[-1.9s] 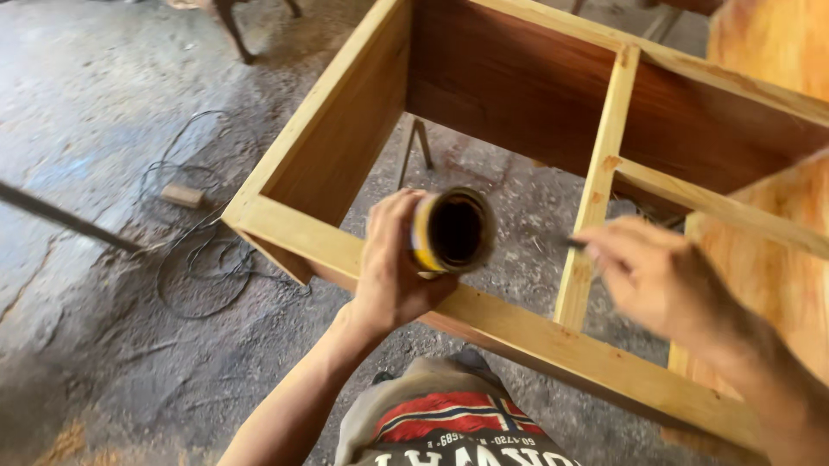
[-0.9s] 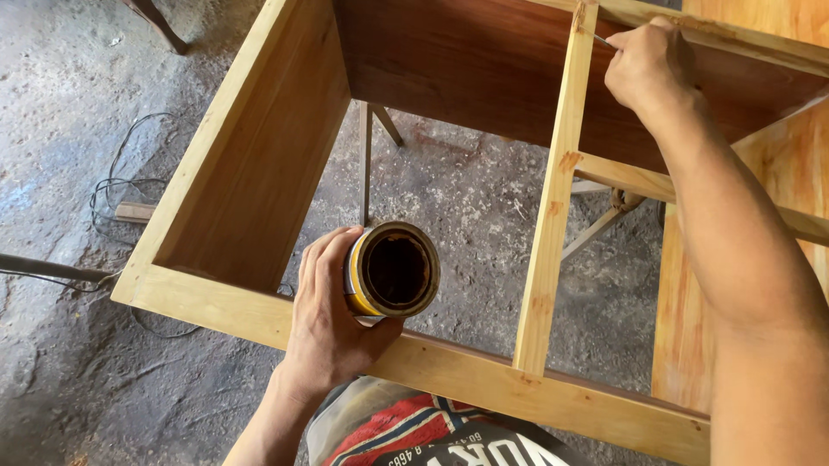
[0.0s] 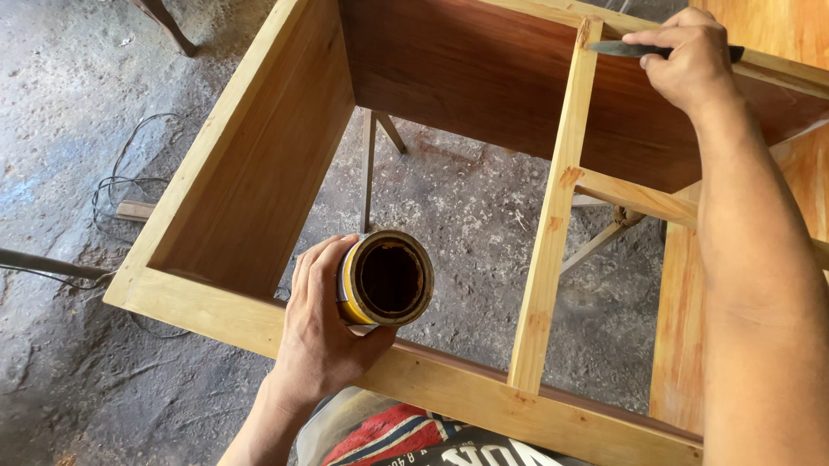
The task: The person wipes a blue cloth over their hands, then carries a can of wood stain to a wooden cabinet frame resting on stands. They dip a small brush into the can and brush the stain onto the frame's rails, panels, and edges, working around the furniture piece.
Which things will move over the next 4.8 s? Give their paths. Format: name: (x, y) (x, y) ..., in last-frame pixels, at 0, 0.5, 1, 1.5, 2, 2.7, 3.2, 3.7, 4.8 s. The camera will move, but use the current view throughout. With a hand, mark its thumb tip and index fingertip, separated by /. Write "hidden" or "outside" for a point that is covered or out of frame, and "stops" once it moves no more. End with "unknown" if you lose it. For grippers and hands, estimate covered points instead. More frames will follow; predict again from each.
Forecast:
yellow can of wood stain: (383, 278) (384, 277) (386, 275) (387, 278) (389, 276) (394, 275) (175, 356) (57, 376) (148, 404)
small knife-like applicator with dark handle: (637, 50) (629, 40) (631, 29) (616, 33) (601, 38) (613, 80) (695, 184) hidden (206, 400)
left hand: (392, 316)/(350, 238) (392, 317)/(352, 235) (393, 317)/(352, 233) (395, 317)/(354, 235) (400, 318)/(358, 236) (401, 317)/(359, 238) (228, 388)/(116, 310) (101, 394)/(23, 355) (157, 430)/(122, 373)
right hand: (644, 62)/(631, 45) (640, 52)/(626, 36) (649, 35)/(635, 26) (634, 40)/(619, 31) (613, 64)/(605, 51) (625, 99)/(621, 84) (669, 223)/(657, 206) (424, 423)/(412, 379) (151, 424)/(149, 411)

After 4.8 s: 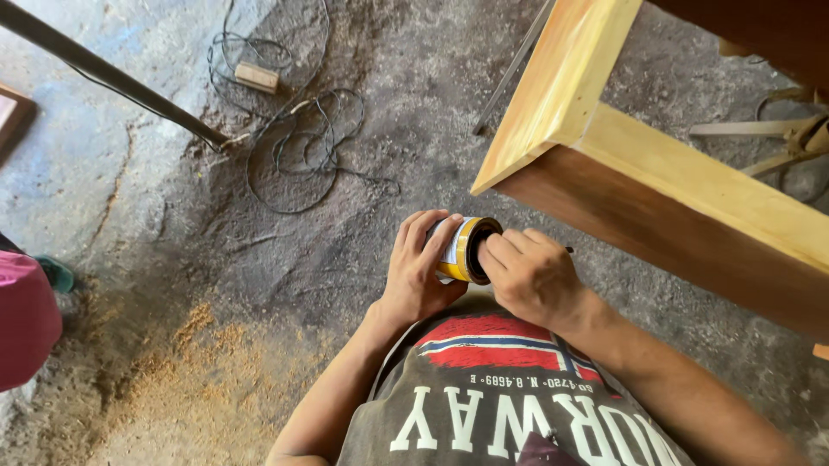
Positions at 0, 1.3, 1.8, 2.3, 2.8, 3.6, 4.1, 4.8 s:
yellow can of wood stain: (468, 250) (480, 158) (475, 153) (470, 147) stops
small knife-like applicator with dark handle: (567, 250) (624, 167) (634, 169) (640, 158) (648, 162) (645, 165) (626, 138) (639, 189)
left hand: (459, 277)/(458, 215) (462, 193)/(478, 110) (461, 188)/(474, 105) (458, 185)/(469, 100) (459, 185)/(471, 102) (455, 185)/(467, 102) stops
right hand: (491, 266)/(486, 255) (632, 213)/(633, 174) (650, 221)/(645, 170) (671, 207)/(653, 161) (658, 199)/(651, 166) (656, 207)/(657, 174) (636, 185)/(638, 148) (647, 228)/(648, 193)

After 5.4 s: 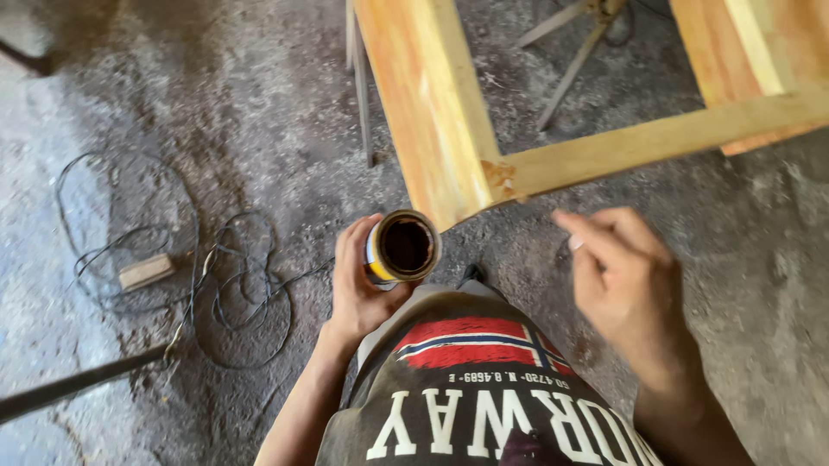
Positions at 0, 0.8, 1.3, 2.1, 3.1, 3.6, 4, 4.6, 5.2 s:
yellow can of wood stain: (402, 249) (393, 250) (393, 249) (395, 220) (594, 185) (572, 193) (572, 199) (571, 198) (558, 205)
small knife-like applicator with dark handle: (549, 214) (657, 179) (647, 186) (644, 171) (764, 145) (716, 148) (738, 137) (770, 136) (766, 133)
left hand: (413, 276)/(374, 217) (412, 282)/(375, 218) (413, 282)/(376, 217) (425, 254)/(369, 189) (606, 234)/(570, 134) (581, 243)/(537, 147) (581, 246)/(537, 149) (590, 254)/(539, 148) (577, 256)/(528, 153)
right hand: (582, 243)/(565, 217) (672, 204)/(664, 184) (669, 208)/(659, 187) (663, 197)/(650, 175) (780, 172)/(774, 155) (740, 169)/(732, 149) (740, 163)/(731, 146) (782, 165)/(775, 145) (777, 164)/(773, 147)

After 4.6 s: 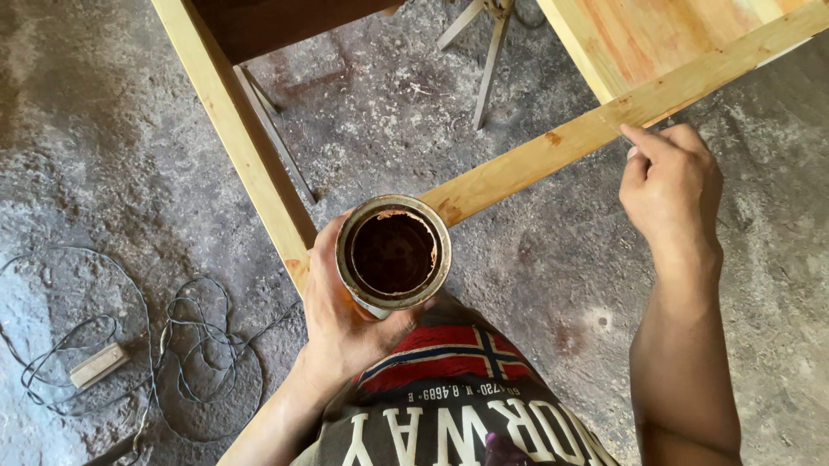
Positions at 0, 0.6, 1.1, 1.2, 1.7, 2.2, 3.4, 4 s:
yellow can of wood stain: (391, 255) (384, 262) (369, 269) (368, 268) (362, 268) (361, 267) (348, 258) (158, 336)
small knife-like applicator with dark handle: (619, 126) (622, 119) (592, 141) (625, 122) (598, 141) (589, 165) (543, 175) (541, 199)
left hand: (429, 306)/(340, 214) (421, 309)/(334, 219) (414, 314)/(322, 227) (412, 316)/(325, 230) (405, 314)/(320, 229) (405, 317)/(319, 228) (401, 299)/(314, 220) (249, 353)/(125, 310)
right hand: (638, 153)/(626, 134) (640, 149)/(632, 132) (622, 155)/(612, 140) (633, 150)/(624, 134) (630, 154)/(617, 137) (613, 191)/(602, 168) (572, 198)/(550, 169) (547, 210)/(546, 193)

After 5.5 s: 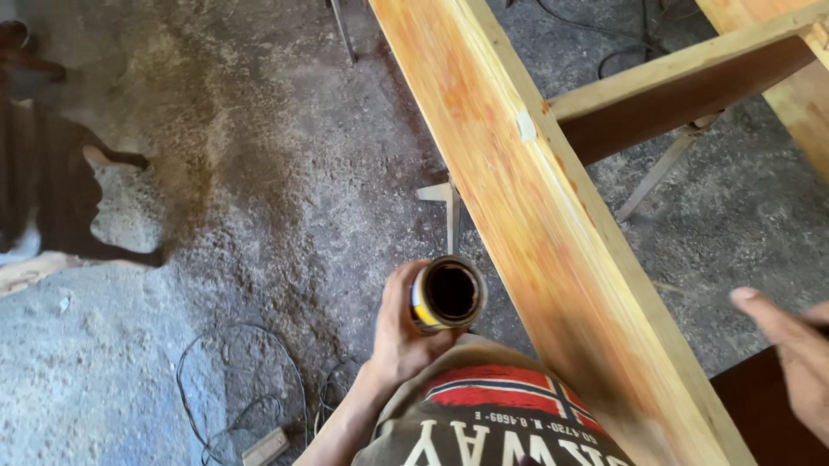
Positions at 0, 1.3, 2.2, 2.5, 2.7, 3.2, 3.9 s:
yellow can of wood stain: (447, 294) (493, 69) outside outside stops
small knife-like applicator with dark handle: (706, 295) (592, 155) (692, 142) (702, 124) (680, 140) (696, 124) (742, 105)
left hand: (455, 326)/(424, 265) (468, 109)/outside (576, 18)/outside (574, 27)/outside stops
right hand: (787, 339)/(756, 303) (611, 176)/(621, 154) (702, 177)/(698, 142) (724, 161)/(711, 133) (699, 166)/(685, 140) (712, 149)/(698, 126) (752, 137)/(741, 116)

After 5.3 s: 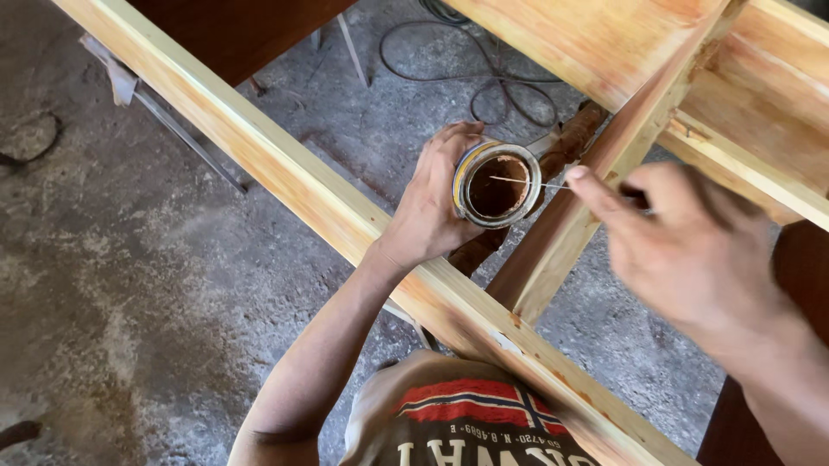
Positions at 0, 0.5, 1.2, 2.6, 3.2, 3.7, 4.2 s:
small knife-like applicator with dark handle: (560, 186) hidden hidden (565, 333) (572, 327) (565, 338) (560, 341)
left hand: (499, 216)/(481, 134) (486, 210)/(480, 133) (484, 218)/(492, 139) (482, 211)/(459, 145) (488, 209)/(461, 136) stops
right hand: (621, 211)/(589, 184) (525, 198)/(531, 177) (531, 189)/(534, 189) (601, 364)/(579, 340) (609, 357)/(578, 330) (604, 358)/(576, 337) (593, 364)/(572, 341)

